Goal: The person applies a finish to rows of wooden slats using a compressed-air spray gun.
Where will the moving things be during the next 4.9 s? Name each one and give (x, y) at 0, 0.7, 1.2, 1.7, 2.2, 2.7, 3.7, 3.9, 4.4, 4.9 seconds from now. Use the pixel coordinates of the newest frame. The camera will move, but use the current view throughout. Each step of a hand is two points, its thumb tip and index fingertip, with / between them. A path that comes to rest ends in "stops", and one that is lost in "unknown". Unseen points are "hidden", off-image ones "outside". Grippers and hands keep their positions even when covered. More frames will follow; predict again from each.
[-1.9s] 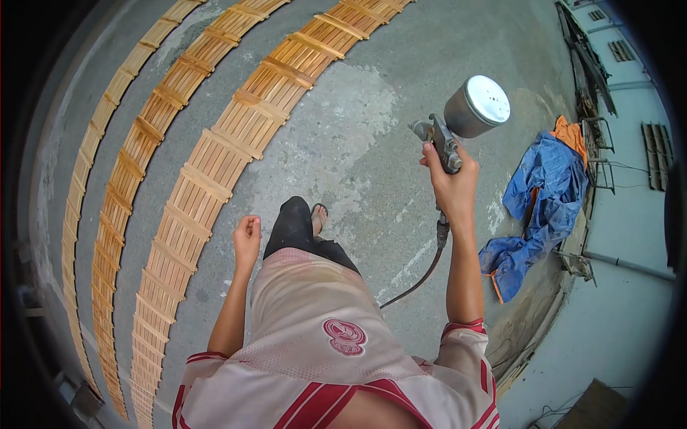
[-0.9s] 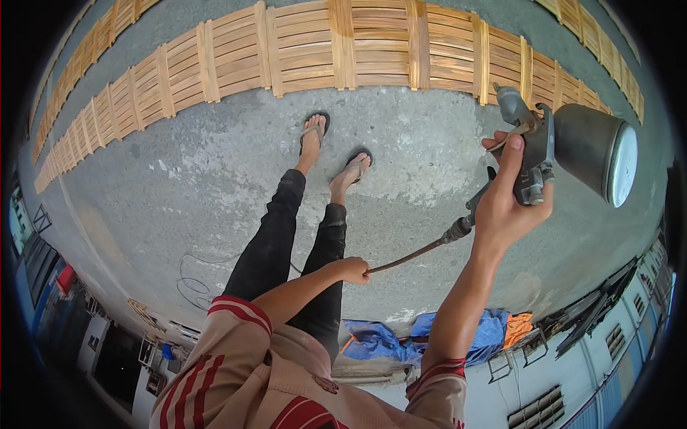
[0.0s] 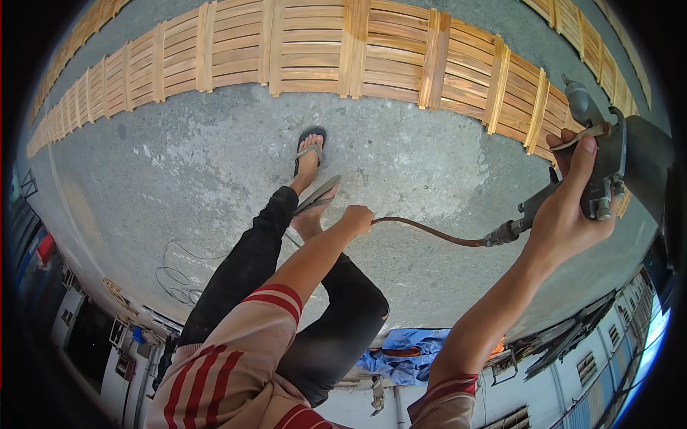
metal spray gun with paint cup: (612, 156) (582, 135) (572, 135) (497, 111) (437, 90) (403, 80) (411, 111) (422, 118) (411, 131) (437, 140)
brown air hose: (413, 224) (403, 201) (373, 187) (304, 235) (345, 273) (347, 256) (351, 260) (352, 260) (344, 275) (345, 276)
left hand: (366, 232)/(365, 226) (353, 186)/(352, 184) (315, 174)/(310, 173) (206, 234)/(205, 237) (299, 268)/(282, 270) (309, 247)/(302, 251) (310, 250)/(304, 254) (309, 251)/(303, 255) (295, 254)/(290, 255) (299, 260)/(295, 261)
right hand: (588, 136)/(583, 129) (557, 120)/(555, 118) (547, 117)/(542, 115) (471, 100)/(473, 101) (420, 92)/(431, 86) (384, 85)/(393, 79) (397, 118)/(405, 110) (409, 121)/(418, 113) (397, 136)/(400, 135) (422, 140)/(432, 134)

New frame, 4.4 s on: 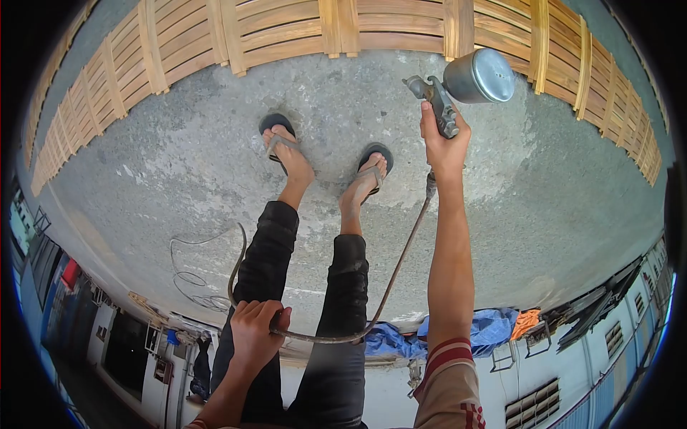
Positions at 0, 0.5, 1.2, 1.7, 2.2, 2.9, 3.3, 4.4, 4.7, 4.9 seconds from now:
metal spray gun with paint cup: (447, 94) (489, 106) outside outside outside outside outside outside (253, 14) (250, 21)
brown air hose: (360, 335) (362, 328) (334, 362) (215, 292) (206, 281) (207, 289) (206, 285) (220, 289) (230, 301) (238, 308)
left hand: (286, 309)/(278, 314) (296, 312)/(289, 317) (270, 370)/(256, 358) (169, 324)/(160, 310) (167, 306)/(158, 295) (167, 306)/(159, 294) (166, 302)/(160, 292) (177, 306)/(170, 295) (181, 309)/(175, 297) (189, 314)/(182, 301)
right hand: (426, 104)/(429, 101) (465, 107)/(477, 98) (356, 18)/outside outside outside outside outside (273, 8)/(289, 2) (237, 31)/(247, 36) (235, 40)/(246, 44)

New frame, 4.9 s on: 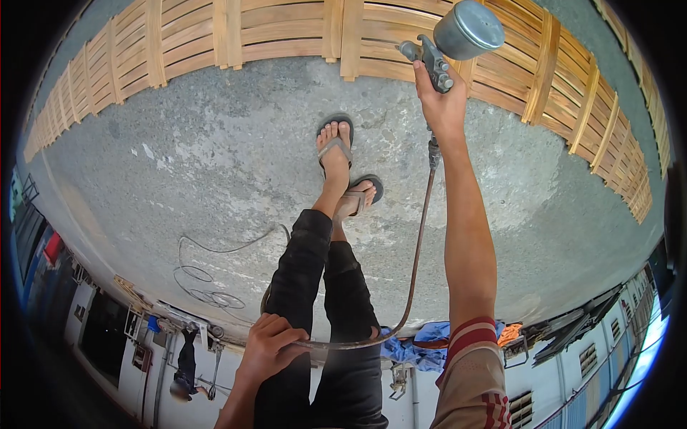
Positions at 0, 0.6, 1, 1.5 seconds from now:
metal spray gun with paint cup: (440, 51) (446, 90) (449, 108) (440, 124)
brown air hose: (386, 337) (383, 347) (377, 351) (370, 355)
right hand: (417, 62)/(420, 69) (424, 97)/(428, 98) (427, 115)/(433, 111) (417, 129)/(416, 135)

